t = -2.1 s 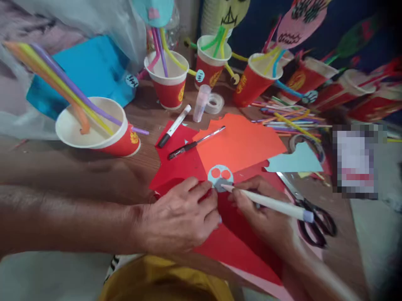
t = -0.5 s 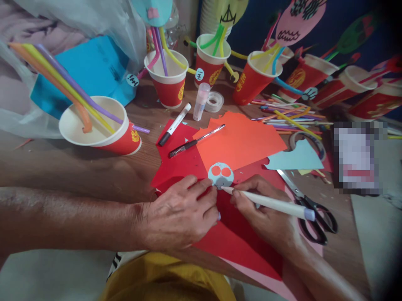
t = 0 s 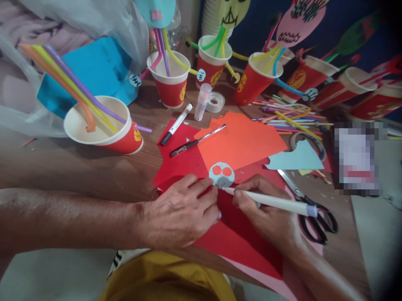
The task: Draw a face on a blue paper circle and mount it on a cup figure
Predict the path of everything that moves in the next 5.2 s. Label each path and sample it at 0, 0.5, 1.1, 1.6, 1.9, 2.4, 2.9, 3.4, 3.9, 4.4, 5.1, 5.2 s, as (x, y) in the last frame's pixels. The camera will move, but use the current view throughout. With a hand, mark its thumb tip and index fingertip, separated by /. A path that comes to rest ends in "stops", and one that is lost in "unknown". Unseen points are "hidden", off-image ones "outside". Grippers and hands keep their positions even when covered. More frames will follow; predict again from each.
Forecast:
white marker with lilac end: (271, 201) (270, 201) (274, 200) (271, 202) (292, 194) (333, 174) (311, 179) (307, 181) (309, 180) (315, 169) (311, 174) (310, 175)
lilac marker cap: (219, 215) (220, 215) (220, 214) (220, 215) (219, 215) (218, 213) (217, 211) (217, 211) (216, 209) (202, 176) stops
left hand: (208, 217)/(210, 212) (208, 217)/(209, 212) (206, 217)/(210, 212) (207, 216)/(209, 211) (208, 218)/(209, 212) (219, 218)/(213, 211) (217, 214)/(209, 210) (218, 215)/(210, 212) (216, 213)/(216, 209) (209, 181)/(208, 182) (207, 179)/(211, 176) (205, 179)/(210, 177)
right hand: (238, 190)/(241, 196) (236, 189)/(239, 194) (239, 189)/(241, 193) (237, 191)/(239, 196) (254, 180)/(257, 185) (302, 154)/(300, 144) (283, 160)/(279, 149) (282, 164)/(273, 151) (284, 167)/(279, 162) (295, 159)/(294, 160) (302, 162)/(289, 164) (303, 163)/(285, 167)

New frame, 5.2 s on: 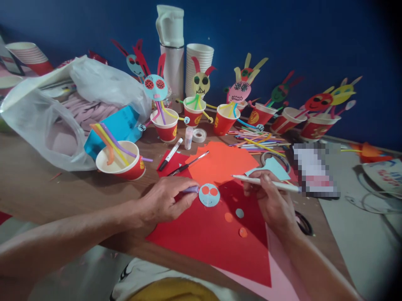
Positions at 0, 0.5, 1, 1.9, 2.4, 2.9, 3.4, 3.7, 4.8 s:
white marker with lilac end: (267, 183) (264, 183) (261, 185) (238, 208) (232, 212) (229, 214) (235, 216) (263, 187) (242, 173)
lilac marker cap: (191, 190) (190, 190) (194, 192) (196, 202) (197, 210) (198, 211) (205, 214) (226, 167) (229, 157)
left hand: (193, 193)/(198, 192) (193, 195)/(196, 194) (194, 198)/(199, 195) (202, 209)/(207, 206) (201, 216)/(207, 214) (202, 217)/(208, 219) (207, 220)/(209, 220) (190, 177)/(193, 174) (178, 173)/(182, 173)
right hand: (261, 175)/(252, 179) (253, 178)/(250, 180) (246, 184)/(244, 179) (238, 207)/(235, 207) (229, 212)/(227, 212) (225, 215)/(224, 216) (225, 214)/(223, 215) (254, 189)/(248, 182) (243, 180)/(238, 169)

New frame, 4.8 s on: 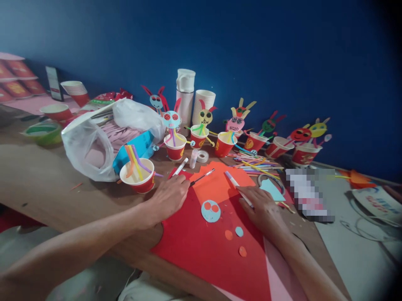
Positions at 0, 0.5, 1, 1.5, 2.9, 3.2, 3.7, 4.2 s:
white marker with black end: (180, 167) (187, 163) hidden hidden (225, 207) (230, 216) (218, 194) (235, 203)
pale pink glue stick: (193, 159) (193, 159) (193, 159) (193, 159) (209, 164) (201, 158) (197, 155) (197, 155)
left hand: (185, 188)/(187, 189) (180, 172)/(185, 169) (182, 169)/(187, 164) (181, 171)/(186, 164) (213, 214)/(230, 209) (212, 222)/(233, 215) (212, 204)/(223, 197) (227, 210)/(226, 196)
right hand: (242, 199)/(237, 188) (238, 202)/(235, 189) (242, 202)/(238, 191) (243, 201)/(238, 192) (220, 165)/(220, 163) (205, 151)/(202, 147) (207, 153)/(205, 143) (225, 210)/(220, 208)

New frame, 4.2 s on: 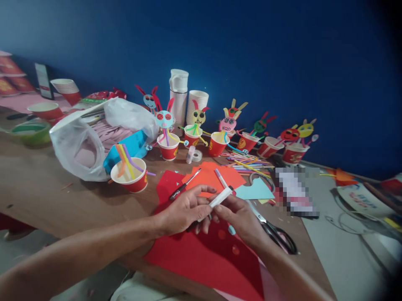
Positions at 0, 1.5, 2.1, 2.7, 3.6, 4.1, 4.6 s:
white marker with black end: (219, 199) (256, 214) (249, 198) (247, 182) (364, 122) (270, 176) (258, 202)
black marker cap: hidden hidden hidden hidden (278, 293) (217, 267) hidden
left hand: (215, 207)/(216, 194) (245, 234)/(218, 273) (244, 225)/(240, 252) (238, 212)/(239, 243) (277, 264)/(290, 285) (225, 271)/(228, 282) (192, 231)/(195, 231)
right hand: (214, 208)/(210, 206) (242, 216)/(234, 226) (236, 205)/(230, 218) (237, 182)/(234, 208) (333, 113)/(294, 148) (254, 172)/(245, 168) (240, 192)/(234, 183)

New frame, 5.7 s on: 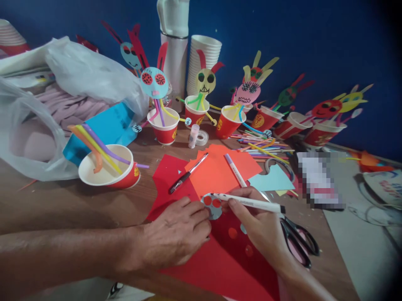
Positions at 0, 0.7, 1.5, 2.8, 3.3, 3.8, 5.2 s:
white marker with black end: (249, 202) (257, 210) (251, 222) (259, 217) (262, 219) (259, 213) (246, 214)
black marker cap: hidden (192, 201) (192, 210) hidden hidden (83, 277) hidden
light blue paper circle with orange eyes: (212, 206) (212, 211) (213, 211) (211, 214) (211, 214) (211, 214) (211, 207)
left hand: (206, 233)/(207, 229) (204, 203)/(206, 209) (202, 223)/(208, 226) unknown
right hand: (230, 198)/(231, 199) (237, 208)/(239, 211) (229, 225)/(233, 225) (241, 216)/(241, 215) (242, 216)/(242, 215) (241, 210)/(241, 210) (223, 208)/(225, 207)

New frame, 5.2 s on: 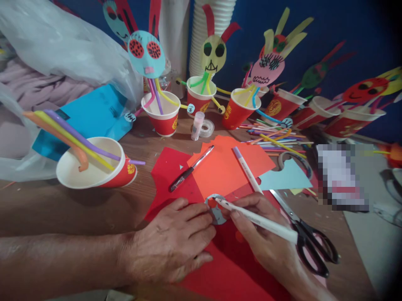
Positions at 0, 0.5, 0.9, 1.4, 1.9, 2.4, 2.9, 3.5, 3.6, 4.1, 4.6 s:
white marker with black end: (259, 220) (256, 223) (254, 224) (253, 225) (253, 225) (253, 225) (252, 226) (271, 218) (264, 219) (257, 221) (254, 222)
left hand: (215, 255)/(217, 232) (218, 257)/(218, 232) (218, 258)/(217, 233) (218, 258)/(216, 232) (218, 257)/(218, 232) (218, 258)/(216, 232) (220, 257)/(218, 233) (221, 256)/(217, 231) (222, 259)/(217, 231) stops
right hand: (232, 211)/(233, 209) (228, 211)/(232, 214) (228, 212)/(232, 214) (225, 210)/(229, 214) (224, 211)/(229, 213) (225, 212)/(229, 214) (224, 213)/(229, 215) (241, 206)/(243, 207) (236, 207)/(239, 209) (228, 209)/(233, 212) (225, 209)/(231, 213)

